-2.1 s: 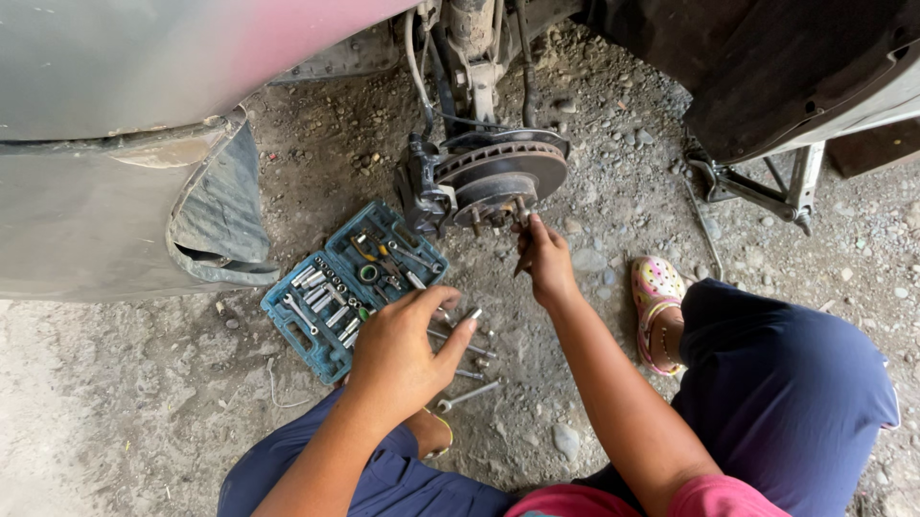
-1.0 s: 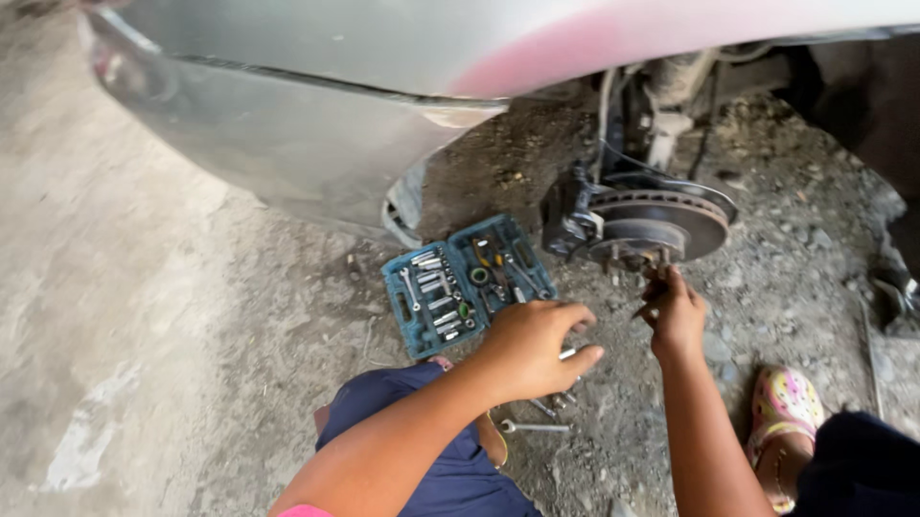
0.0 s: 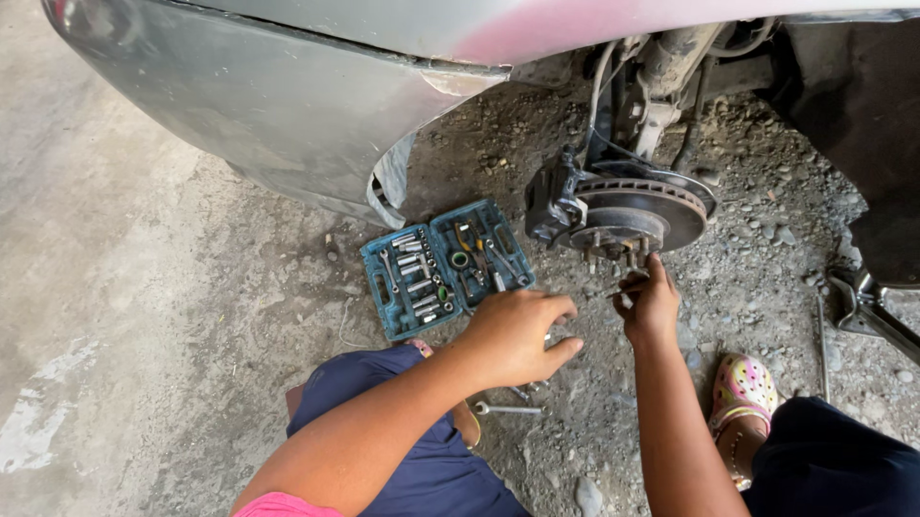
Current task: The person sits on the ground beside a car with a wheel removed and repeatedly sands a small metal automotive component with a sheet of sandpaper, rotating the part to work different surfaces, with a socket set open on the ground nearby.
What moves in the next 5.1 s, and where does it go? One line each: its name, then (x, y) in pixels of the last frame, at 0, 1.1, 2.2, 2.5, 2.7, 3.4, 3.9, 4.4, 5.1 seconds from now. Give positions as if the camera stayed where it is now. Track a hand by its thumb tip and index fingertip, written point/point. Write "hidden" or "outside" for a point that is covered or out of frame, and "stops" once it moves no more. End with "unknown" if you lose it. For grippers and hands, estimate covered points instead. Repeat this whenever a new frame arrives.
chrome lug nut: hidden hidden hidden hidden hidden (640, 338) (604, 324) (617, 341) (624, 357)
folded reddish sandpaper: (625, 290) (615, 307) hidden hidden hidden hidden (698, 320) (666, 338) (695, 335)
left hand: (578, 346)/(571, 318) (545, 348)/(538, 315) (517, 412)/(507, 383) (527, 396)/(518, 368) (541, 377)/(533, 352) (647, 362)/(648, 318) (617, 347)/(613, 306) (621, 364)/(625, 322) (625, 383)/(636, 346)
right hand: (658, 244)/(637, 253) (654, 249)/(629, 273) (521, 346)/(536, 335) (499, 344)/(502, 334) (525, 321)/(522, 310) (671, 338)/(649, 338) (691, 339)/(696, 293) (639, 354)/(665, 326) (666, 347)/(705, 320)

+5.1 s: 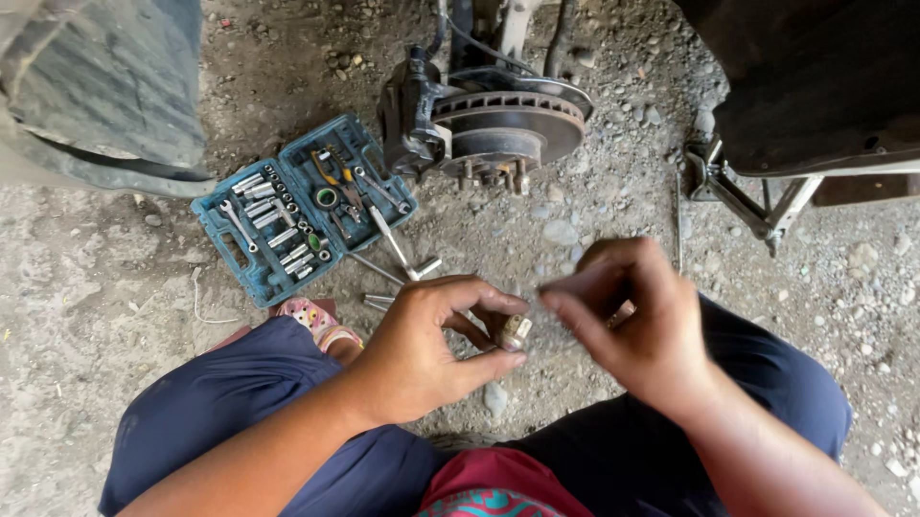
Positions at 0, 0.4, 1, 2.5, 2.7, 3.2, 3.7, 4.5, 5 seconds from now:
chrome lug nut: (515, 332) (518, 335) (519, 340) (511, 341) (513, 344) (510, 338) (510, 356) (511, 335) (514, 339)
folded reddish sandpaper: (585, 292) (571, 313) (584, 313) (565, 329) (562, 331) (569, 325) (557, 335) (592, 301) (573, 324)
left hand: (519, 362)/(525, 315) (525, 365)/(528, 319) (523, 370)/(526, 324) (518, 373)/(520, 331) (518, 376)/(519, 337) (511, 364)/(511, 323) (525, 378)/(519, 338) stops
right hand: (557, 308)/(594, 274) (545, 332)/(577, 294) (547, 331)/(585, 292) (531, 356)/(554, 316) (530, 357)/(554, 315) (538, 355)/(559, 311) (525, 358)/(553, 320) (556, 324)/(589, 287) (533, 347)/(560, 304)

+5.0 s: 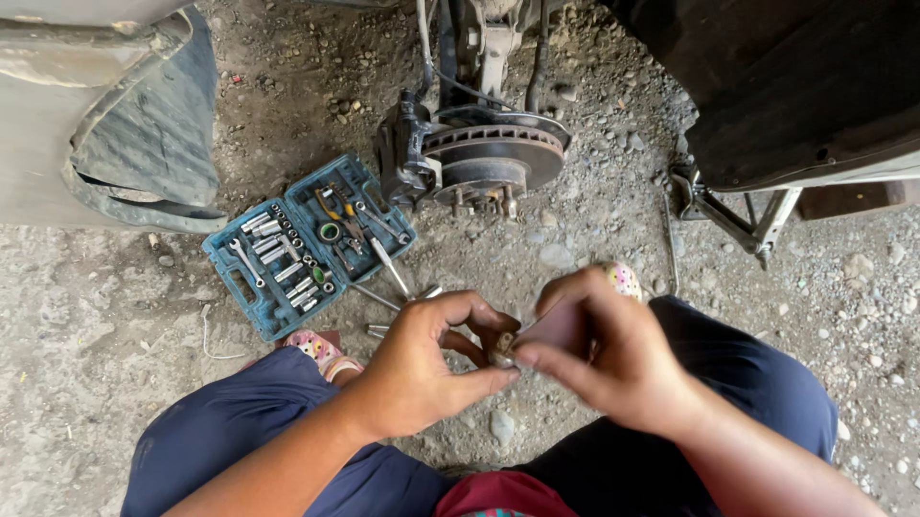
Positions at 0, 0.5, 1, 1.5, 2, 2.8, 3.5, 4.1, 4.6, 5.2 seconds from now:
folded reddish sandpaper: (558, 330) (553, 332) (560, 332) (563, 335) (566, 328) (547, 332) (549, 332) (541, 341) (542, 339) (556, 324)
right hand: (521, 355)/(544, 312) (523, 358)/(542, 315) (527, 359)/(548, 313) (523, 361)/(546, 318) (528, 359)/(552, 314) (519, 362)/(533, 318) (526, 361)/(549, 317) (514, 370)/(531, 328) (519, 368)/(537, 323) (532, 349)/(549, 308)

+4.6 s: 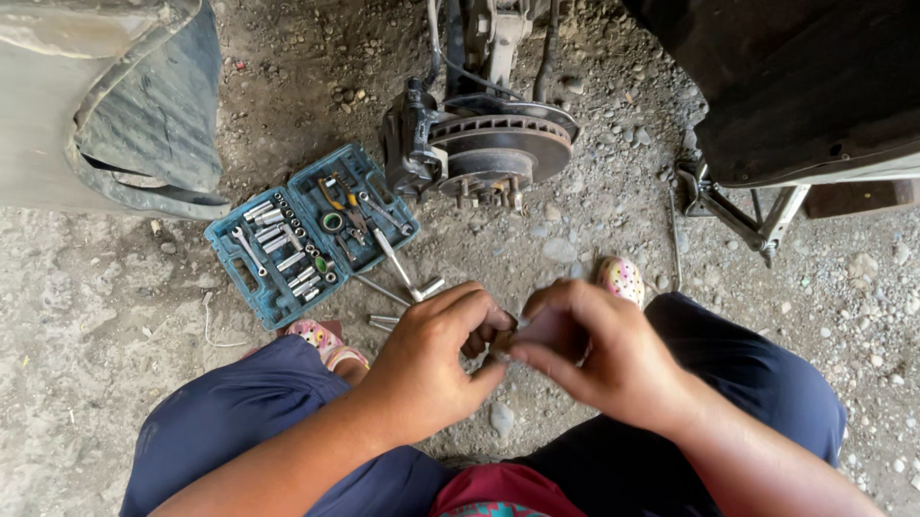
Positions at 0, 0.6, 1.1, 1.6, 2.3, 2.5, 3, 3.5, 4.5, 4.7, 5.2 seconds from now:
chrome lug nut: (500, 346) (504, 342) (517, 358) (511, 347) (509, 342) (510, 341) (512, 355) (515, 366) (505, 355) (510, 352) (503, 345)
folded reddish sandpaper: (548, 332) (563, 317) (608, 284) (566, 334) (575, 320) (566, 318) (554, 322) (548, 331) (547, 335) (561, 309) (555, 320)
left hand: (501, 358)/(496, 335) (504, 361)/(501, 335) (520, 369)/(515, 342) (513, 368)/(515, 330) (519, 371)/(514, 328) (520, 375)/(518, 327) (519, 373)/(513, 331) (524, 380)/(511, 344) (510, 373)/(506, 335) (515, 375)/(506, 341) (508, 368)/(509, 327)
right hand: (524, 360)/(543, 316) (537, 341)/(555, 300) (576, 297)/(603, 257) (541, 357)/(566, 296) (544, 344)/(567, 279) (535, 349)/(548, 285) (528, 354)/(531, 292) (521, 363)/(524, 300) (523, 368)/(524, 302) (528, 340)/(537, 281) (524, 358)/(529, 294)

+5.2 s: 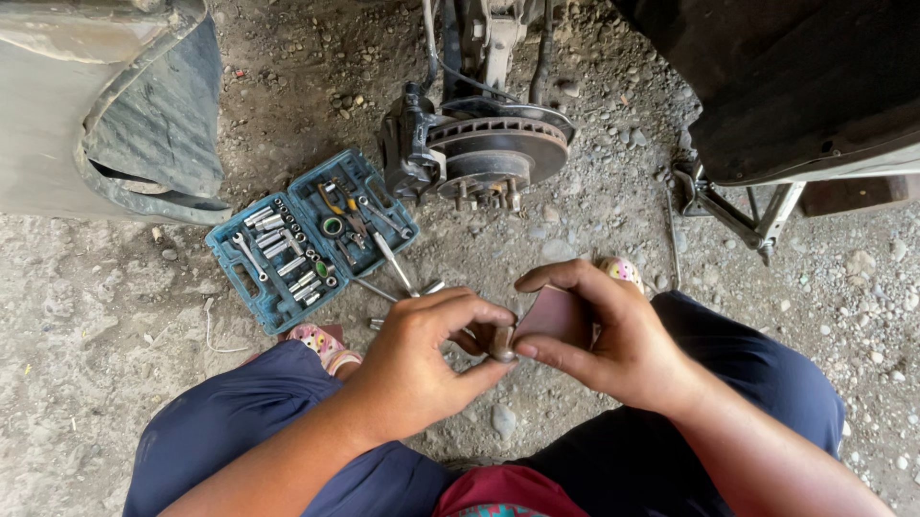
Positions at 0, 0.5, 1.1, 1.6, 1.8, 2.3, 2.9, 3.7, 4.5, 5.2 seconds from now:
chrome lug nut: (503, 343) (507, 352) (509, 358) (511, 348) (503, 343) (512, 363) (510, 357) (509, 359) (511, 350) (515, 364)
folded reddish sandpaper: (555, 317) (550, 324) (557, 330) (560, 301) (603, 280) (545, 332) (560, 328) (544, 333) (575, 313) (555, 334)
left hand: (509, 365)/(509, 325) (514, 372)/(507, 334) (518, 375)/(510, 346) (517, 374)/(513, 341) (510, 370)/(513, 334) (518, 378)/(504, 347) (515, 380)/(510, 349) (521, 374)/(507, 346) (516, 374)/(514, 339) (526, 383)/(515, 349)
right hand: (524, 355)/(529, 292) (523, 358)/(526, 296) (526, 365)/(529, 304) (539, 335)/(546, 279) (573, 304)/(593, 242) (521, 365)/(524, 305) (532, 370)/(534, 303) (524, 366)/(526, 306) (537, 346)/(549, 279) (526, 362)/(544, 306)

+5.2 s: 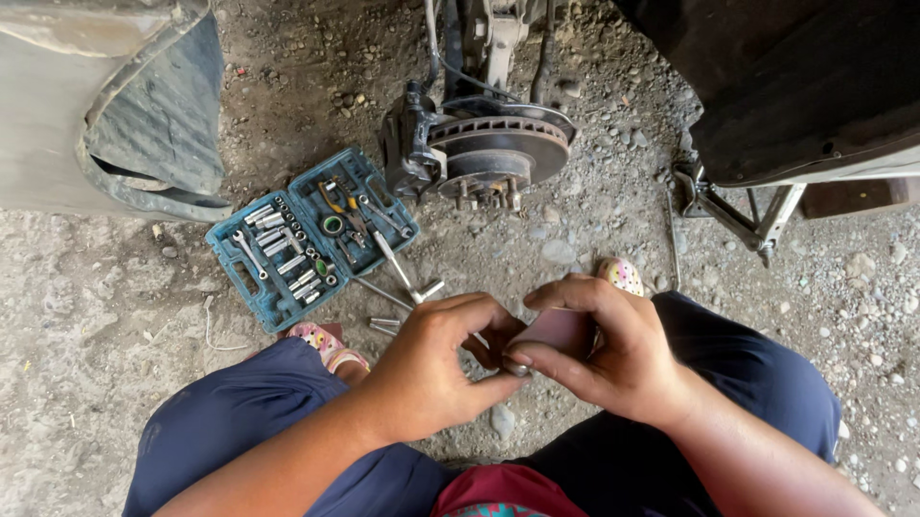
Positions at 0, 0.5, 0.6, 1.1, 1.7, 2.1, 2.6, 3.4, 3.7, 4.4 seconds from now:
chrome lug nut: (515, 363) (513, 359) (517, 354) (513, 348) (511, 348) (506, 341) (510, 339) (517, 353) (517, 352) (519, 361)
folded reddish sandpaper: (555, 333) (552, 330) (573, 307) (567, 309) (578, 307) (560, 315) (567, 314) (563, 311) (564, 310) (559, 323)
left hand: (525, 382)/(515, 348) (519, 376)/(510, 343) (521, 376)/(515, 343) (518, 377)/(514, 341) (515, 373)/(516, 336) (514, 365)/(512, 330) (517, 358)/(508, 328) (526, 379)/(513, 345) stops
right hand: (525, 361)/(544, 305) (526, 362)/(544, 303) (537, 334)/(559, 276) (542, 337)/(560, 284) (541, 338)/(562, 272) (530, 348)/(544, 288) (536, 347)/(553, 280) (534, 344)/(555, 288) (524, 349)/(544, 295) (534, 360)/(550, 304)

